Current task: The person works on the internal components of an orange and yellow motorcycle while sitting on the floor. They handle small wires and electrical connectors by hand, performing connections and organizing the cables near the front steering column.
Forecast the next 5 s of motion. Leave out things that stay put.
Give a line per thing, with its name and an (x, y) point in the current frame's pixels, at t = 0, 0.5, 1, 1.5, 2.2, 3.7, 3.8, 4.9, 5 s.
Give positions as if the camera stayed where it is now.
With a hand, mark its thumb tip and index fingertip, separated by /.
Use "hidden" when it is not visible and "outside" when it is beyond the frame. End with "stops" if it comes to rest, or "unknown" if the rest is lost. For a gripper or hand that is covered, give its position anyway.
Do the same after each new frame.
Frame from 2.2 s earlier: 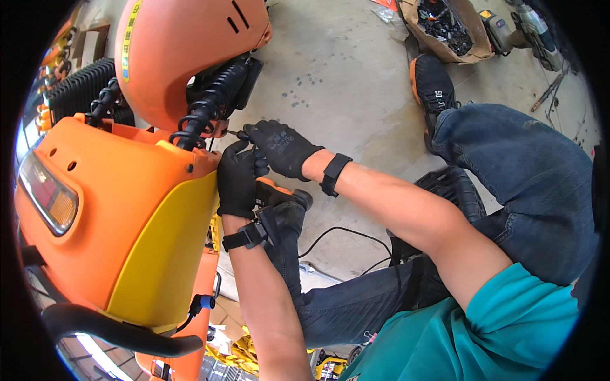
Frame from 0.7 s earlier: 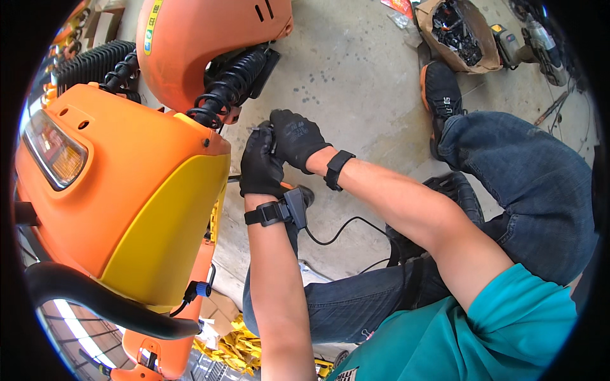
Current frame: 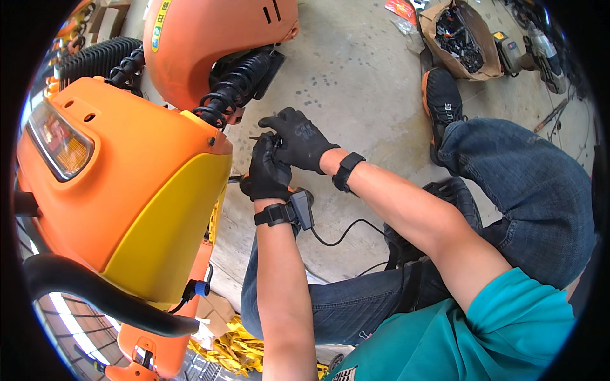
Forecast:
small black hand tool with metal bit: (264, 138) (259, 144) (257, 141) (262, 138) (265, 137) (255, 127) stops
left hand: (275, 142)/(279, 132) (281, 150)/(282, 144) (280, 144)/(279, 138) (255, 140)/(260, 135) (263, 141)/(267, 133) (259, 134)/(264, 123) stops
right hand: (277, 147)/(265, 124) (271, 159)/(266, 149) (267, 154)/(267, 148) (288, 138)/(287, 135) (281, 139)/(286, 133) (271, 123)/(278, 121) (270, 125)/(276, 123) stops

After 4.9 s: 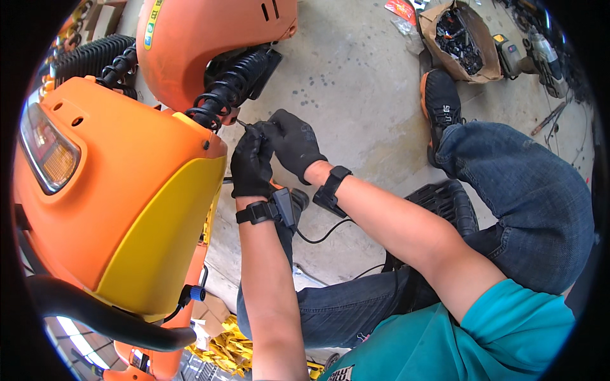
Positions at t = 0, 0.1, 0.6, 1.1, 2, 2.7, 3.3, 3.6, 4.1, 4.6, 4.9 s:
small black hand tool with metal bit: (250, 128) (249, 128) (246, 126) (248, 127) (248, 125) (259, 128) (262, 130) stops
right hand: (268, 126)/(273, 130) (266, 126)/(272, 127) (264, 139)/(263, 128) (265, 124)/(269, 130) (259, 126)/(265, 123) (271, 132)/(268, 130) (280, 119)/(281, 113) (281, 116)/(279, 109) (283, 120)/(280, 120) (279, 112)/(284, 123) (278, 113)/(283, 123)

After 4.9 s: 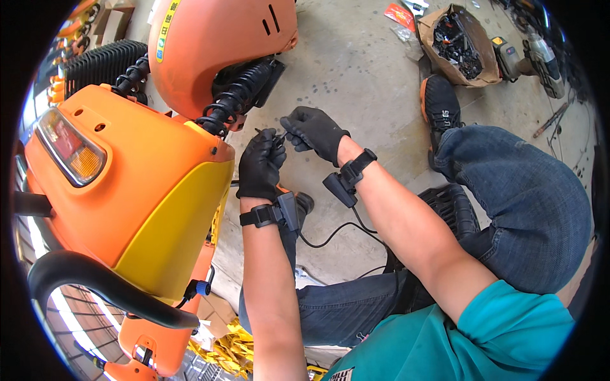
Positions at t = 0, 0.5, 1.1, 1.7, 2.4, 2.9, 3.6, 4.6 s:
small black hand tool with metal bit: (271, 136) (262, 135) (256, 132) (254, 131) (254, 132) (259, 134) stops
left hand: (263, 133)/(272, 131) (264, 136)/(266, 128) stops
right hand: (282, 120)/(288, 129) (275, 143)/(278, 134) (268, 141)/(273, 131) (267, 142)/(272, 131) (261, 146)/(269, 150) (271, 129)/(266, 126) (285, 120)/(283, 116) (289, 149)/(286, 152)

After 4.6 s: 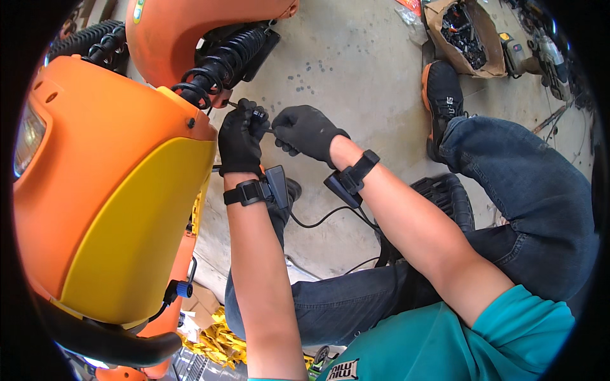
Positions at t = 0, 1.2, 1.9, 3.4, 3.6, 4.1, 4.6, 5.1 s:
left hand: (242, 103)/(249, 105) (245, 105)/(259, 106) (242, 105)/(253, 110) (240, 106)/(252, 109) (243, 106)/(253, 109) (237, 110)/(252, 104) (245, 122)/(252, 112) (246, 116)/(253, 111)
right hand: (279, 130)/(276, 133) (252, 143)/(251, 134) (250, 144)/(246, 134) (249, 143)/(246, 137) (249, 140)/(247, 134) (241, 134)/(243, 128) (243, 131)/(243, 117) (249, 122)/(252, 107)

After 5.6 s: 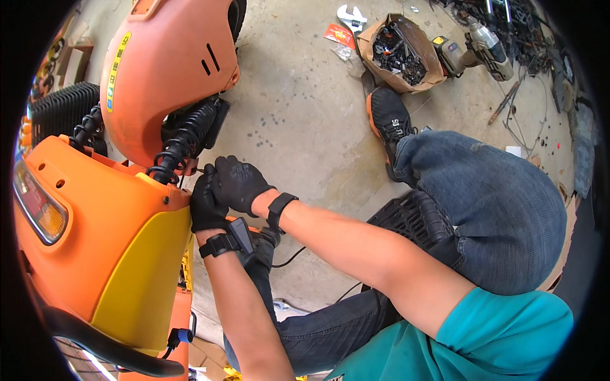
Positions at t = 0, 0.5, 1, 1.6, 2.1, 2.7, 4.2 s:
left hand: (209, 175)/(216, 167) (207, 190)/(217, 183) (208, 380)/(171, 378) (168, 366)/(160, 351) (176, 350)/(154, 352) (158, 345)/(146, 353) (160, 349)/(159, 353)
right hand: (212, 175)/(220, 170) (211, 184)/(219, 173) (207, 177)/(215, 171) (209, 178)/(211, 172) (200, 175)/(206, 180) (203, 168)/(206, 178) (207, 180)/(208, 172)

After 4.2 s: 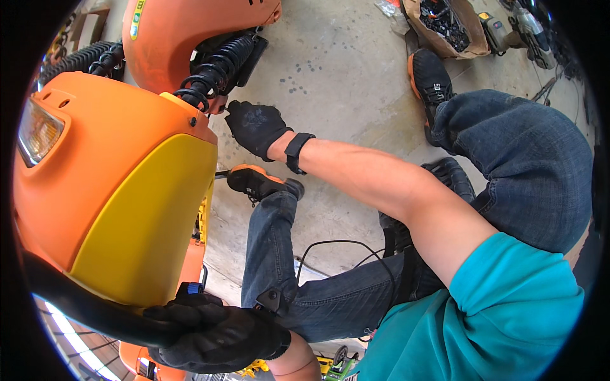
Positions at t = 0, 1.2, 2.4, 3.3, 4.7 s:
small black hand tool with metal bit: (228, 110) (228, 108) (244, 119) (230, 109) (228, 110)
left hand: (165, 308)/(163, 313) (175, 307)/(147, 320) (164, 308)/(163, 312) (168, 309)/(148, 310) (170, 305)/(168, 310)
right hand: (234, 122)/(235, 114) (236, 122)/(235, 115) (242, 124)/(248, 124) (234, 122)/(238, 115) (230, 116)/(235, 117)

